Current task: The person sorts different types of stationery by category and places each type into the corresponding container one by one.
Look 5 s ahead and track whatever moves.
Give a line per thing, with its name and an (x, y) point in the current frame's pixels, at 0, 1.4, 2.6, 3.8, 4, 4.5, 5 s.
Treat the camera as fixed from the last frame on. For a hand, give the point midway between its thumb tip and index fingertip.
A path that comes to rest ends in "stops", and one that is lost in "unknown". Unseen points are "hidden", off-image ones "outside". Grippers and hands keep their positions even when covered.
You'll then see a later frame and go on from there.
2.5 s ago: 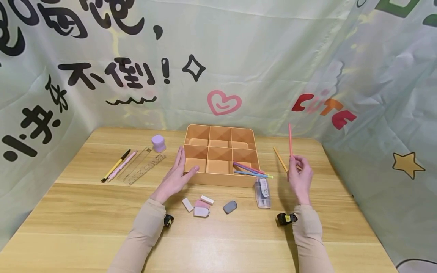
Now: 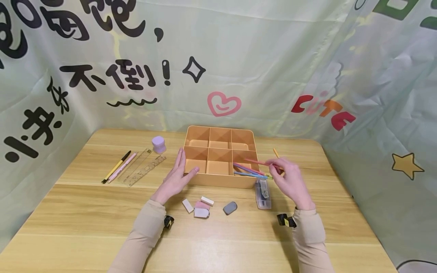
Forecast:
red pencil: (263, 164) (253, 169) stops
right hand: (273, 166) (264, 170) (285, 167) (288, 174) (288, 174) (292, 172) (293, 174)

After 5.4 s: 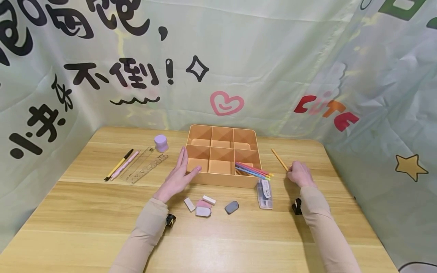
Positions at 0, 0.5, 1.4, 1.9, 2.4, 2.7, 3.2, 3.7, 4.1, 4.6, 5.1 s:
orange-yellow pencil: (283, 165) (281, 154) (291, 142) (288, 141) (279, 150) (272, 157) (266, 162) (261, 163) (258, 166) (258, 169) (258, 169)
right hand: (295, 173) (291, 167) (298, 155) (298, 150) (289, 154) (283, 160) (276, 163) (270, 163) (266, 163) (269, 160) (264, 157)

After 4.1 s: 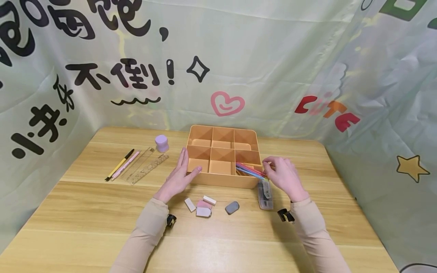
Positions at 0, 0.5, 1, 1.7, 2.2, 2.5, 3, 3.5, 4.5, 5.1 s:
purple pencil sharpener: (162, 143) (162, 143) (162, 143) (162, 143) (162, 143) (162, 143) (163, 142) (164, 142) (168, 141) (174, 138)

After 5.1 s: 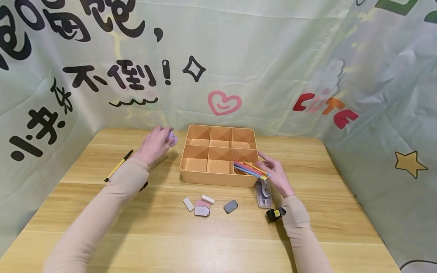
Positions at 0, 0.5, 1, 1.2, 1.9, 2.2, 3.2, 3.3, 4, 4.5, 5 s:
purple pencil sharpener: (171, 138) (183, 143) (191, 154) (193, 156) (196, 162) (195, 162) (194, 163) (194, 163) (194, 163) (193, 164) (191, 166)
left hand: (176, 134) (189, 139) (199, 153) (200, 156) (204, 162) (204, 163) (204, 164) (203, 165) (203, 164) (204, 163) (206, 153)

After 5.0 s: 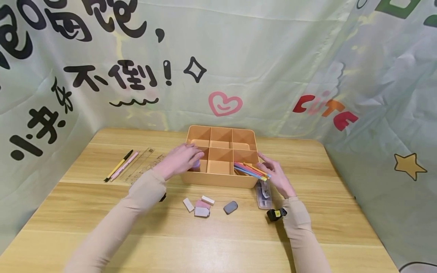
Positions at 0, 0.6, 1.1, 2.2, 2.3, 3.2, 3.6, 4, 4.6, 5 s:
left hand: (206, 154) (190, 155) (190, 169) (188, 183) (181, 180) (139, 178) stops

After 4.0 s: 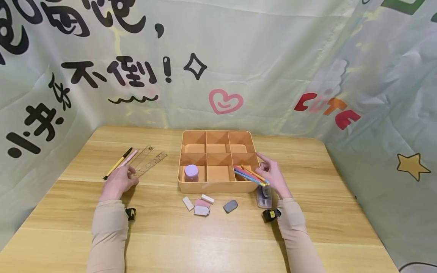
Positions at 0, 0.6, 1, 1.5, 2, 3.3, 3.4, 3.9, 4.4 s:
clear plastic ruler: (150, 166) (149, 166) (150, 166) (150, 166) (146, 159) (157, 146) (159, 147) (166, 148) (176, 148)
left hand: (138, 178) (138, 177) (138, 179) (140, 179) (135, 161) (145, 148) (146, 148) (155, 147) (166, 144)

